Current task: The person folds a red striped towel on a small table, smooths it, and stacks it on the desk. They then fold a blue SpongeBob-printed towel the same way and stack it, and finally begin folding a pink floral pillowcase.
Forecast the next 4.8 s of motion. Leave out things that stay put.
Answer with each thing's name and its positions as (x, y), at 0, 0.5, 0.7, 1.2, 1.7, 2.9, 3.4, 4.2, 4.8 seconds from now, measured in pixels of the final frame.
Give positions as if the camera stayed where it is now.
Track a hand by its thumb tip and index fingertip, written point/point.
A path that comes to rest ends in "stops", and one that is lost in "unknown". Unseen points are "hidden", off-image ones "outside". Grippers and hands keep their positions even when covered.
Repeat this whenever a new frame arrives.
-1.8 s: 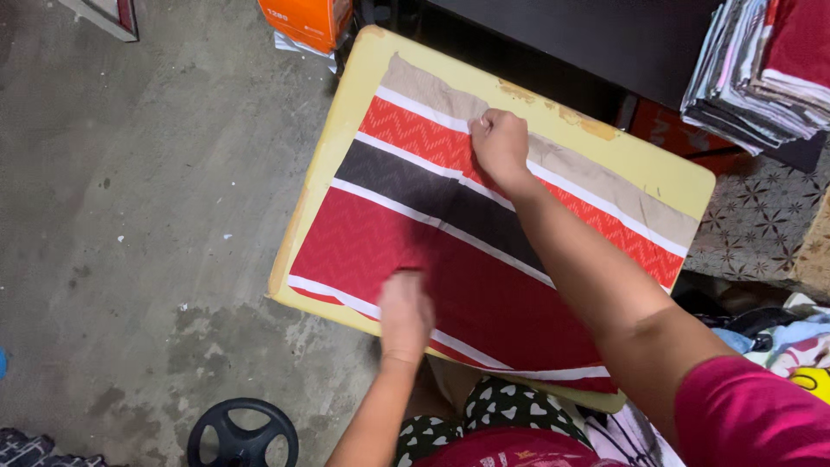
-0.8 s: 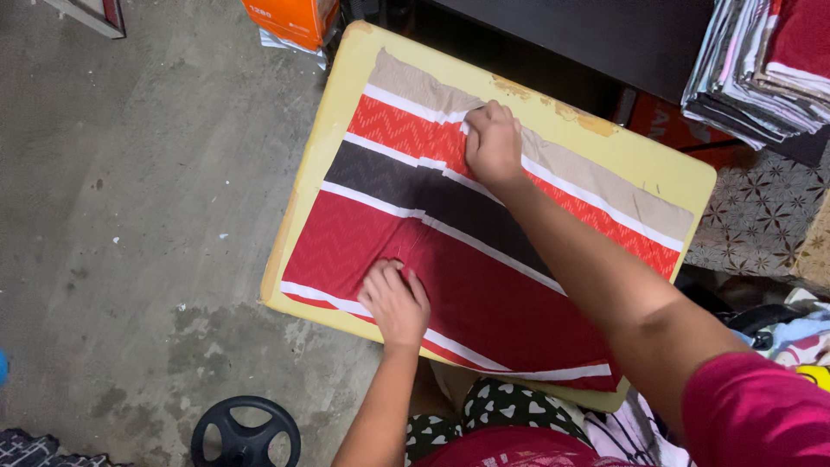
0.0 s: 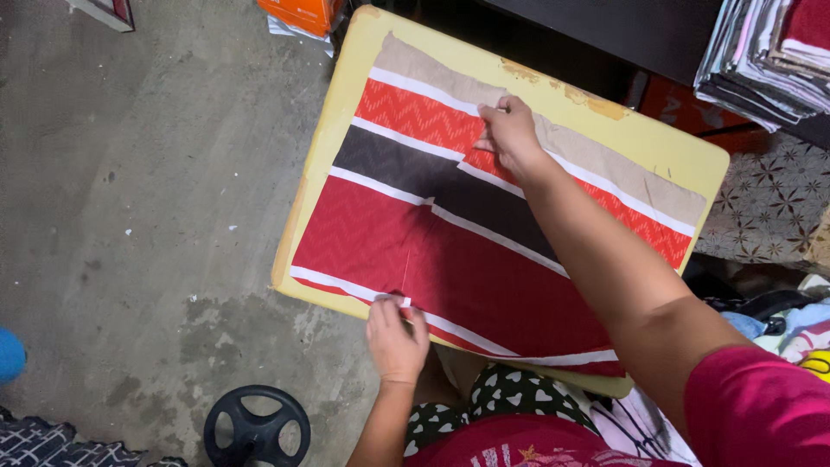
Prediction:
red striped towel: (485, 221) (486, 223) (487, 223) (493, 219) (488, 230) (468, 207) (501, 214) (505, 227) (569, 233)
left hand: (410, 308)/(399, 301) (410, 318)/(403, 314) (421, 305)/(403, 289) (462, 298)/(466, 261) (507, 157)/(526, 121) (524, 362)/(545, 335) (329, 245)/(304, 227) (360, 292)/(350, 288) (584, 413)/(587, 399)
right hand: (479, 102)/(489, 102) (483, 117)/(495, 103) (482, 124)/(498, 96) (547, 207)/(556, 177) (680, 216)/(708, 190) (538, 342)/(542, 338) (501, 268)/(513, 259) (391, 104)/(389, 79) (632, 105)/(641, 93)

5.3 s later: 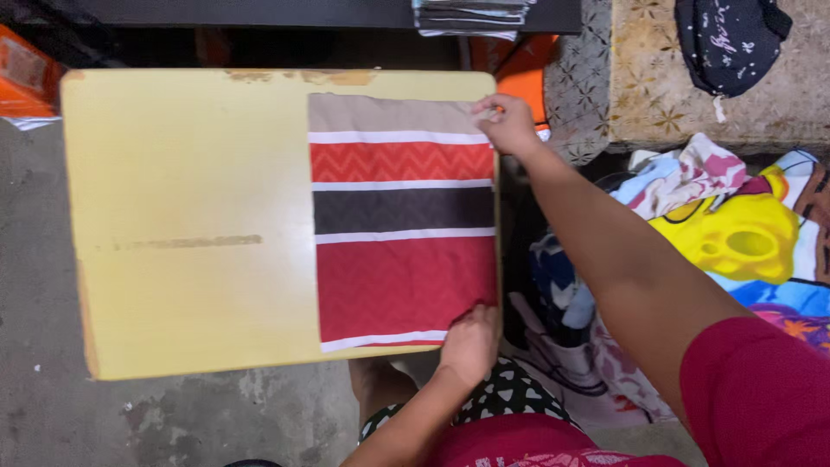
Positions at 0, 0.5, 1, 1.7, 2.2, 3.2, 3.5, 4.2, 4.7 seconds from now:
red striped towel: (405, 221) (397, 217) (326, 192) (335, 188) (348, 214) (348, 210) (346, 209) (316, 88) (345, 219)
left hand: (492, 328)/(491, 319) (448, 317)/(438, 302) (142, 213)/(121, 212) (215, 274)/(213, 256) (227, 301)/(227, 293) (243, 288)/(221, 286) (233, 271)/(222, 278) (81, 120)/(91, 141) (237, 310)/(232, 316)
right hand: (470, 119)/(468, 105) (465, 132)/(476, 119) (502, 90)/(503, 87) (455, 250)/(470, 244) (473, 287)/(479, 287) (469, 295)/(476, 298) (456, 288)/(467, 297) (535, 130)/(539, 127) (468, 286)/(471, 291)

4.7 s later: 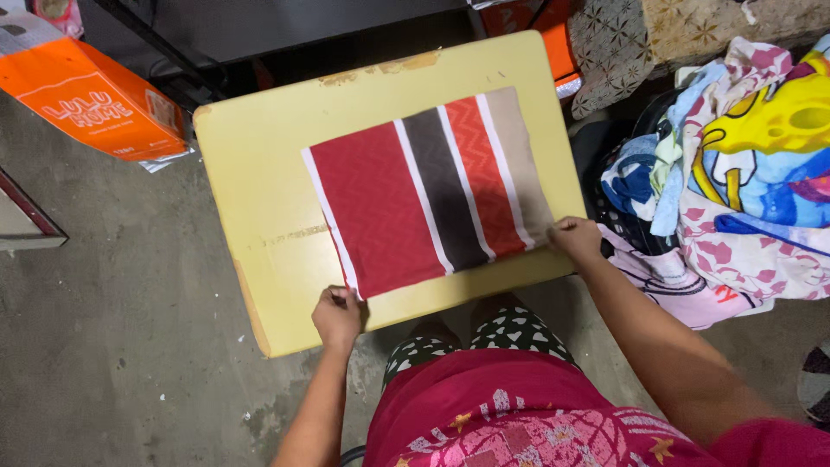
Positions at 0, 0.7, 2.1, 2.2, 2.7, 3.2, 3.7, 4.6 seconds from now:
red striped towel: (425, 192) (425, 212) (443, 223) (450, 249) (417, 184) (418, 183) (421, 192) (422, 192)
left hand: (350, 290)/(347, 297) (429, 215)/(419, 188) (294, 267)/(255, 247) (293, 263)/(255, 240) (317, 213)/(280, 205) (311, 207)/(309, 212) (327, 253)/(320, 249) (332, 210)/(299, 192)
right hand: (547, 227)/(549, 233) (435, 205)/(418, 183) (593, 189)/(583, 160) (598, 183)/(585, 154) (524, 138)/(536, 125) (527, 149)/(538, 136) (527, 185)/(540, 167) (506, 163)/(516, 128)

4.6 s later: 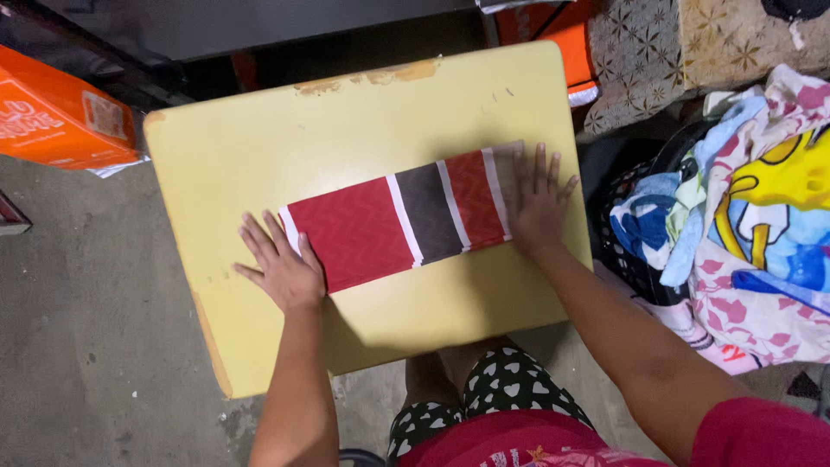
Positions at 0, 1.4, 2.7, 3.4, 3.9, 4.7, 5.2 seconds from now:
red striped towel: (409, 218) (460, 207) (465, 210) (573, 159) outside outside outside
left hand: (306, 234)/(269, 212) (473, 241)/(450, 225) (508, 283)/(502, 275) (504, 165)/(514, 168) outside outside outside
right hand: (505, 189)/(520, 152) (504, 208)/(504, 171) (504, 189)/(506, 171) (643, 140)/(611, 142) outside outside outside

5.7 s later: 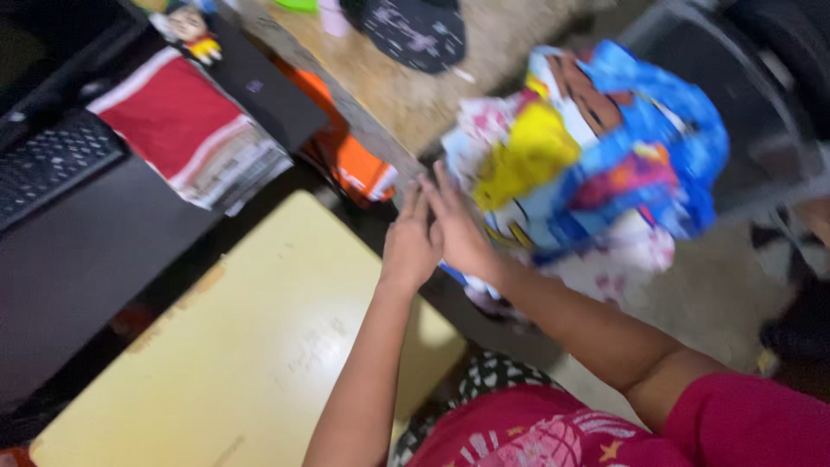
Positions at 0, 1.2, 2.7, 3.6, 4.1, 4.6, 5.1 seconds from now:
blue SpongeBob towel: (597, 156) (555, 137) (271, 406) (249, 330) (245, 344) (108, 344) (322, 316)
left hand: (437, 227)/(422, 186) (555, 292)/(511, 252) outside outside outside outside outside
right hand: (432, 226)/(428, 181) (549, 214)/(548, 200) (273, 383)/(270, 378) (217, 315)/(182, 318) (161, 322)/(116, 315) unknown

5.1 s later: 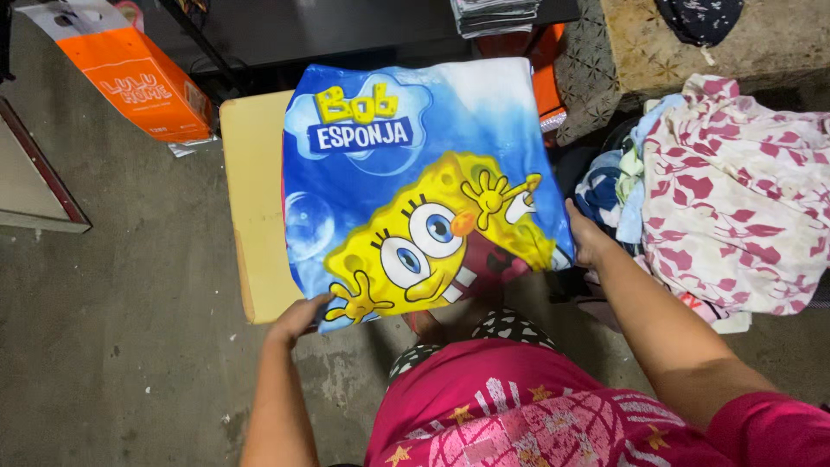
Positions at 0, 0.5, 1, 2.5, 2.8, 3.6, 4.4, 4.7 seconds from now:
blue SpongeBob towel: (421, 195) (416, 186) (413, 224) (382, 184) (404, 206) (414, 211) (430, 196) (421, 210)
left hand: (330, 289)/(331, 305) (310, 177)/(319, 182) (355, 297)/(340, 291) (229, 150)/(255, 144) (308, 219)/(270, 219) (433, 217)/(416, 189) (300, 207)/(293, 210) (275, 182)/(270, 180)
right hand: (560, 197)/(535, 215) (516, 147)/(520, 150) (518, 212)/(512, 206) (523, 110)/(515, 110) (502, 159)/(505, 141) (486, 199)/(497, 177) (581, 117)/(583, 97) (541, 116)/(545, 103)

